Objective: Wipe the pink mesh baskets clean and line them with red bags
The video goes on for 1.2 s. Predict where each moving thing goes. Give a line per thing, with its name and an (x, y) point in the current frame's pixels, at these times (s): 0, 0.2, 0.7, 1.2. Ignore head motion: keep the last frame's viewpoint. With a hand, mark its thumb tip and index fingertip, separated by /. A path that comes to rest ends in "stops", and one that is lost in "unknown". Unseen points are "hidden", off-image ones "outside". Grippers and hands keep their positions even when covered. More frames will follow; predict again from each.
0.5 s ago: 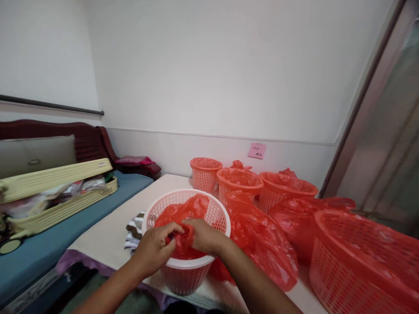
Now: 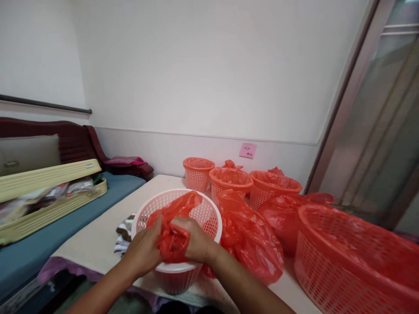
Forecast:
left hand: (167, 244)/(169, 219) (164, 242)/(172, 237) (164, 236)/(169, 235) (168, 236)/(173, 237)
right hand: (167, 243)/(173, 241) (163, 244)/(166, 241) (176, 220)/(180, 202) (170, 230)/(176, 232)

